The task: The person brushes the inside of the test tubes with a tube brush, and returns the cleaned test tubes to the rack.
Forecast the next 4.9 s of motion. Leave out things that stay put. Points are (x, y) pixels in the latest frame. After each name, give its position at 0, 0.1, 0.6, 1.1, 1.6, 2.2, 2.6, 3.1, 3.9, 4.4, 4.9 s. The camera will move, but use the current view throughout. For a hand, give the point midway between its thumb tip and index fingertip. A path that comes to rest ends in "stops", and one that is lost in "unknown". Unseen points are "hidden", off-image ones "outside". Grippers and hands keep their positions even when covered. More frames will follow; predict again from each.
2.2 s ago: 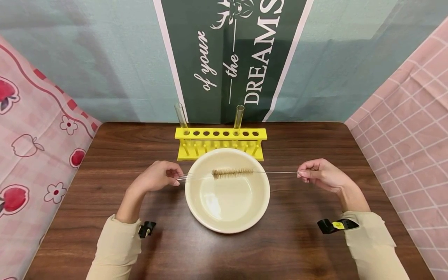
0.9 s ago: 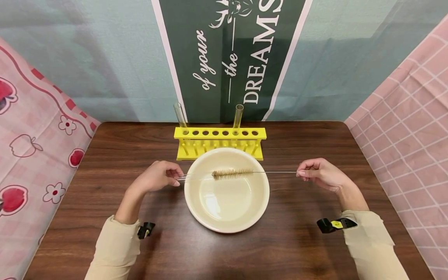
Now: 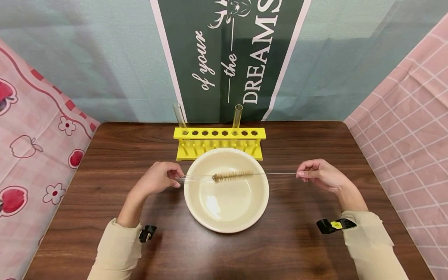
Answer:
clear glass test tube: (179, 179) (179, 179) (179, 179) (181, 179) (181, 178) (181, 178) (182, 177) (183, 176) (191, 174) (200, 175) (207, 176)
wire-handled tube brush: (255, 173) (255, 174) (255, 175) (252, 175) (249, 174) (244, 173) (242, 173) (238, 173) (229, 171) (221, 175) (214, 176)
left hand: (183, 183) (183, 183) (183, 183) (185, 184) (186, 182) (186, 183) (186, 183) (188, 182) (197, 179) (205, 180) (211, 181)
right hand: (306, 176) (306, 176) (305, 178) (300, 177) (297, 178) (292, 177) (289, 177) (286, 176) (275, 175) (267, 179) (259, 182)

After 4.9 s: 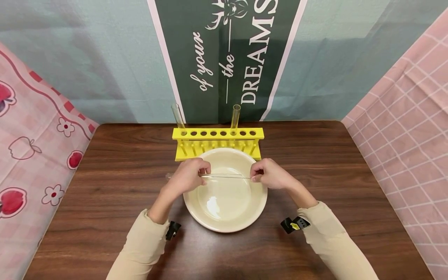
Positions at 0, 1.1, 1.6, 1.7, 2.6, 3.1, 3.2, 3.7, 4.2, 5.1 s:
right hand: (257, 181) (257, 176) (258, 174) (258, 173) (260, 172) (260, 172) (260, 172) (260, 171) (261, 171) (267, 171)

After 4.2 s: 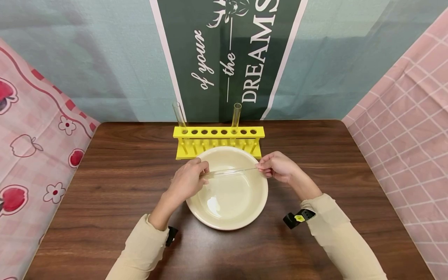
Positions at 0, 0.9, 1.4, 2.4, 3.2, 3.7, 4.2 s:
clear glass test tube: (205, 174) (200, 176) (194, 175) (189, 176) (178, 175) (176, 176) (174, 176)
wire-handled tube brush: (218, 173) (221, 173) (224, 172) (232, 172) (243, 171) (246, 172) (248, 172)
left hand: (211, 181) (204, 180) (198, 179) (191, 179) (182, 181) (180, 182) (177, 183)
right hand: (262, 169) (268, 169) (274, 169) (280, 170) (291, 171) (294, 172) (297, 173)

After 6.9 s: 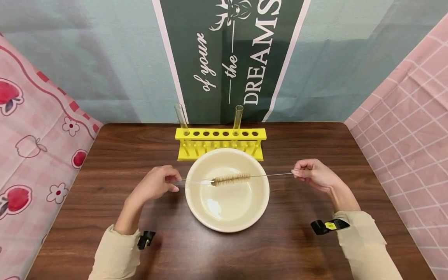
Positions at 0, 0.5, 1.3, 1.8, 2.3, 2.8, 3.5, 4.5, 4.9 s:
clear glass test tube: (178, 183) (182, 180) (187, 178) (189, 177) (193, 177) (200, 177) stops
wire-handled tube brush: (253, 176) (243, 175) (231, 175) (225, 176) (215, 177) (207, 177) (208, 178) stops
left hand: (181, 187) (185, 184) (190, 183) (195, 183) (199, 181) (205, 182) stops
right hand: (301, 176) (291, 174) (279, 176) (271, 179) (263, 179) (255, 180) (253, 183) (256, 182) (259, 181)

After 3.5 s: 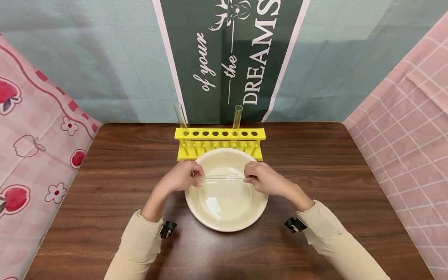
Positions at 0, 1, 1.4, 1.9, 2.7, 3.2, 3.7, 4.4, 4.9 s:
clear glass test tube: (200, 178) (202, 178) (201, 178) (200, 177) (196, 178) (193, 178) (189, 178) stops
wire-handled tube brush: (208, 178) (209, 178) (210, 178) (212, 177) (218, 177) (222, 176) (224, 177) stops
left hand: (204, 184) (206, 184) (206, 184) (206, 183) (201, 183) (198, 182) (194, 182) stops
right hand: (252, 183) (256, 182) (258, 180) (260, 178) (263, 177) (267, 178) (270, 177) stops

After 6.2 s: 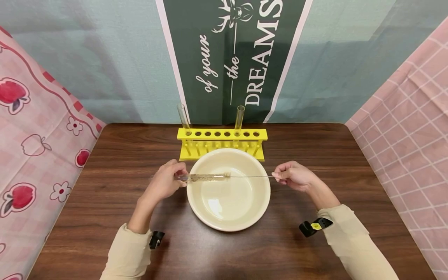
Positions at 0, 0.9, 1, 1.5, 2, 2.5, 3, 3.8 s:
clear glass test tube: (185, 178) (177, 178) (176, 178) (175, 179) (168, 180) (172, 180) (174, 181) (176, 181)
wire-handled tube brush: (232, 177) (243, 177) (244, 177) (246, 178) (256, 178) (253, 176) (250, 178) (249, 179)
left hand: (187, 182) (180, 184) (179, 184) (179, 186) (169, 186) (174, 186) (176, 187) (177, 187)
right hand: (280, 178) (291, 180) (292, 180) (294, 181) (304, 181) (303, 181) (299, 181) (296, 184)

